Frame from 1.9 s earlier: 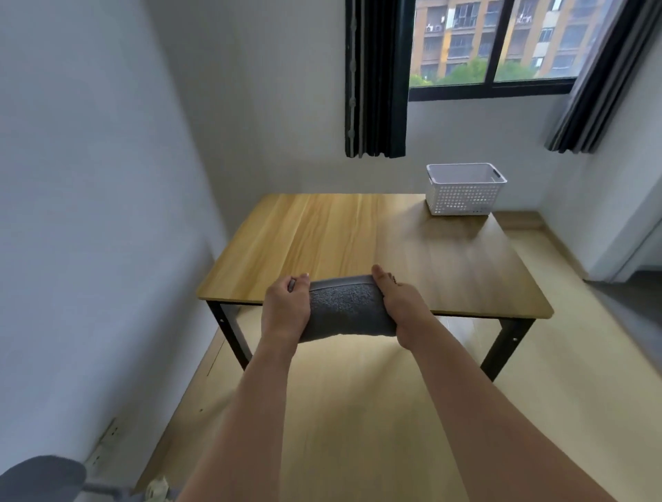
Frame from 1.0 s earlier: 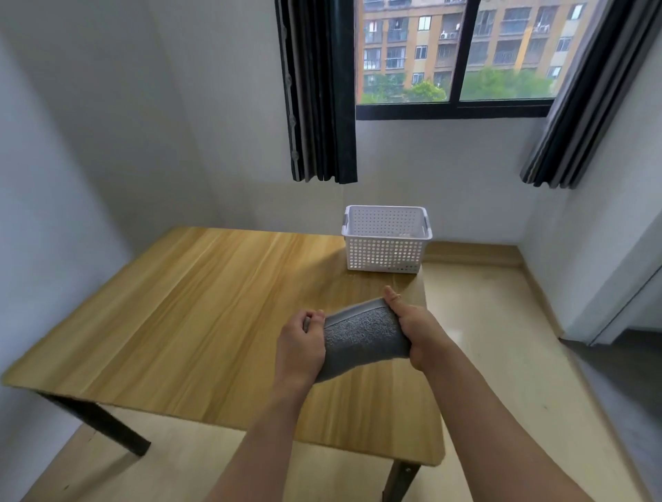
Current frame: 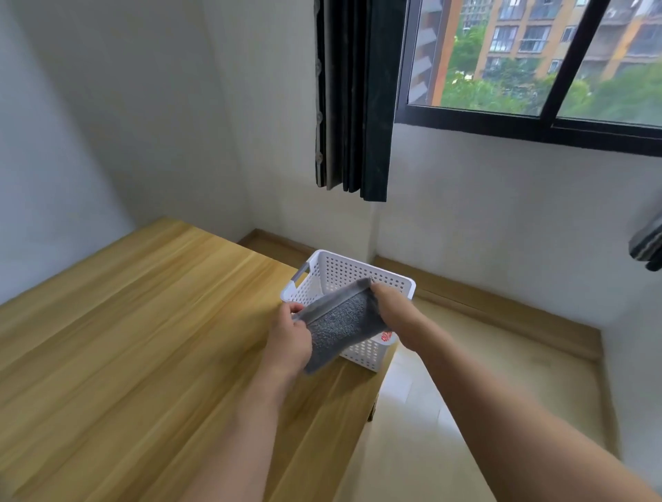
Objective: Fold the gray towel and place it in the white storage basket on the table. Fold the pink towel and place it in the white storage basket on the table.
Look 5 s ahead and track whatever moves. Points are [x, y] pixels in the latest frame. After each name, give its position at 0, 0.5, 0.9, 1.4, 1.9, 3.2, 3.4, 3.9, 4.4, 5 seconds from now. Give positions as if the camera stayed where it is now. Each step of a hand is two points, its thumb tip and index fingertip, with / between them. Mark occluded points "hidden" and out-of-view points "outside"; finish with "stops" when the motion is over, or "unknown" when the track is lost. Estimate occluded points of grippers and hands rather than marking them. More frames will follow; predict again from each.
gray towel: [339, 324] [331, 261] [327, 279] [319, 288] [318, 289] [326, 289] [328, 289] [328, 289] hidden hidden
left hand: [296, 319]/[306, 307] [302, 262]/[304, 256] [308, 284]/[306, 276] [317, 298]/[315, 300] [320, 310]/[314, 300] [254, 283]/[244, 265] [200, 301]/[193, 279] [6, 378]/[9, 341] outside outside
right hand: [374, 280]/[363, 292] [348, 248]/[346, 241] [339, 270]/[333, 271] [330, 280]/[328, 273] [333, 297]/[324, 283] [298, 282]/[293, 260] [262, 305]/[259, 274] [112, 386]/[128, 336] outside outside

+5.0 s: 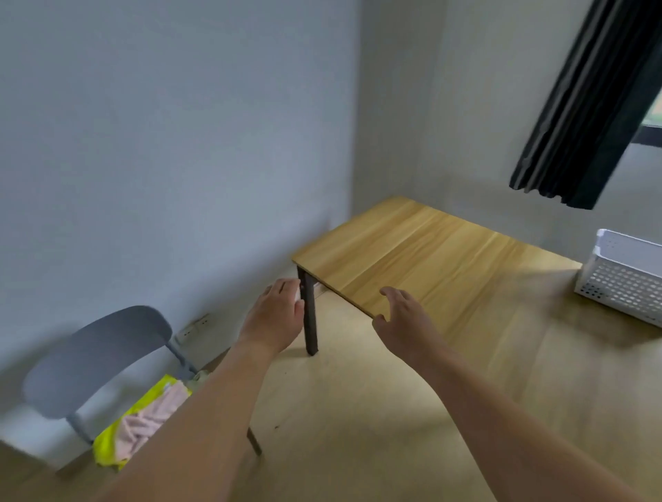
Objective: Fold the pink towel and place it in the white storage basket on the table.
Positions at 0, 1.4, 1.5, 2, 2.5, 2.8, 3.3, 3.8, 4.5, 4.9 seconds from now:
pink towel: [148, 420] [170, 445] [177, 446] [175, 439] [106, 448] [97, 452] [89, 446] [92, 462] [67, 460] [70, 462]
left hand: [299, 296]/[296, 277] [128, 400]/[135, 394] [138, 403]/[143, 400] [135, 402]/[132, 404] [77, 423]/[65, 426] [40, 429]/[43, 437] [29, 427]/[35, 430] [33, 416]/[42, 415] [46, 415]/[47, 420] [46, 418]/[48, 423]
right hand: [380, 312]/[382, 285] [165, 377]/[163, 373] [170, 383]/[169, 378] [169, 389]/[169, 386] [120, 400]/[117, 404] [138, 401]/[139, 399] [142, 397]/[145, 398] [122, 410]/[119, 405] [43, 447]/[70, 428] [61, 425]/[68, 428]

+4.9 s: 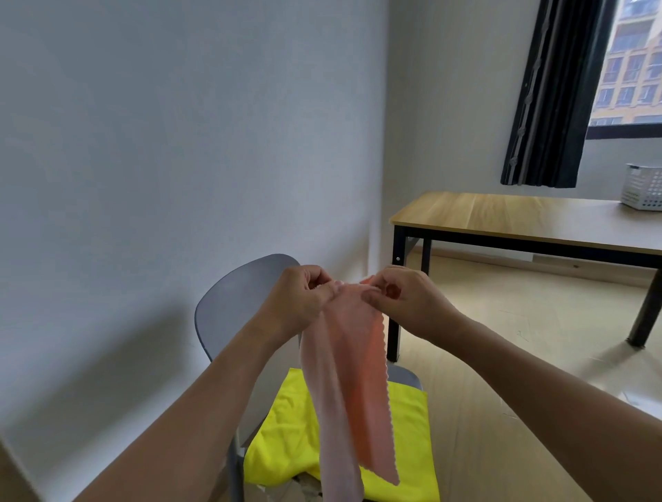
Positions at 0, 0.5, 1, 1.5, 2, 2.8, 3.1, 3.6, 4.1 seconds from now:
pink towel: [350, 378] [396, 376] [374, 360] [384, 375] [382, 370] [362, 436] [369, 458] [370, 469] [370, 465]
left hand: [343, 280]/[336, 296] [358, 328]/[330, 343] [306, 284]/[318, 291] [308, 292]/[301, 298] [319, 269]/[327, 274] outside [348, 390]/[352, 394] [354, 366]/[349, 369] [358, 358]/[359, 360]
right hand: [362, 289]/[368, 297] [408, 287]/[417, 293] [420, 279]/[429, 283] [421, 279]/[408, 283] [414, 270]/[413, 275] [435, 472]/[435, 473] [436, 476]/[435, 475] [422, 468]/[432, 478] [424, 474]/[432, 481]

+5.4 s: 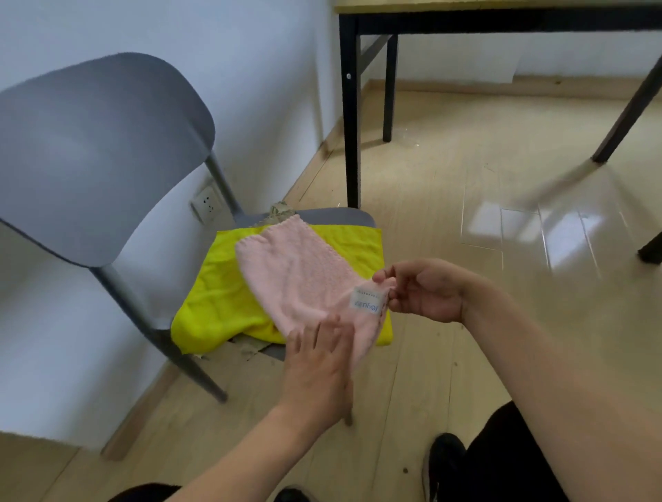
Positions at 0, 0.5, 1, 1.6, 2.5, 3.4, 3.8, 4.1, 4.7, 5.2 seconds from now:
pink towel: [307, 285] [292, 270] [290, 261] [287, 260] [312, 241] [332, 294] [335, 286] [337, 283] [284, 238] [280, 196]
left hand: [341, 387]/[344, 335] [256, 270]/[262, 275] [234, 237]/[234, 250] [249, 236]/[239, 238] [244, 205]/[242, 197] [289, 310]/[293, 316] [287, 273]/[286, 279] [291, 267]/[286, 275] [223, 219]/[244, 229] [198, 152]/[210, 173]
right hand: [396, 290]/[378, 282] [345, 240]/[350, 253] [300, 200]/[297, 209] [293, 217]/[292, 216] [351, 190]/[341, 193] [377, 297]/[373, 292] [371, 271]/[367, 273] [367, 260]/[368, 266] [329, 188]/[317, 203] [316, 135]/[320, 162]

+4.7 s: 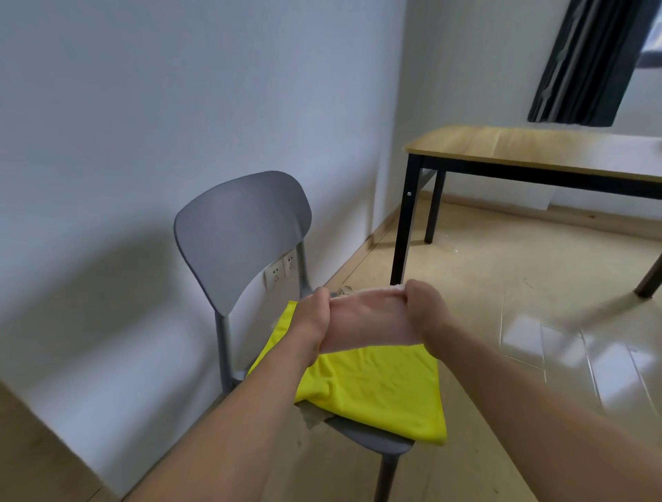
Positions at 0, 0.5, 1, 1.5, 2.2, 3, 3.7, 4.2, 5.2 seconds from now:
pink towel: [367, 320] [372, 286] [407, 233] outside outside outside outside outside outside
left hand: [325, 296]/[338, 307] [320, 247]/[320, 261] [365, 210]/[362, 224] outside outside outside outside outside outside
right hand: [408, 287]/[397, 297] [406, 249]/[406, 268] [434, 213]/[438, 219] outside outside outside outside outside outside

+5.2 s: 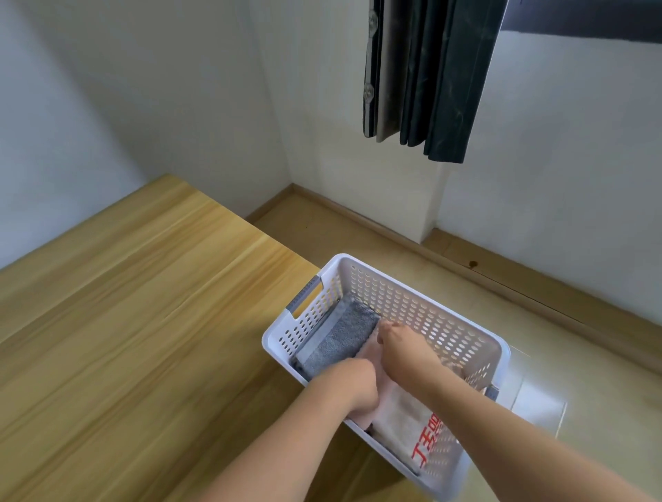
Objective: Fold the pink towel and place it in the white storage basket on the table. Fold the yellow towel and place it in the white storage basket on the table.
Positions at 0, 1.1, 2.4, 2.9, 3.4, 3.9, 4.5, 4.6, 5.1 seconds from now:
pink towel: [376, 371] outside hidden hidden hidden hidden hidden hidden hidden
left hand: [361, 394]/[360, 390] outside unknown
right hand: [398, 344]/[387, 339] outside unknown

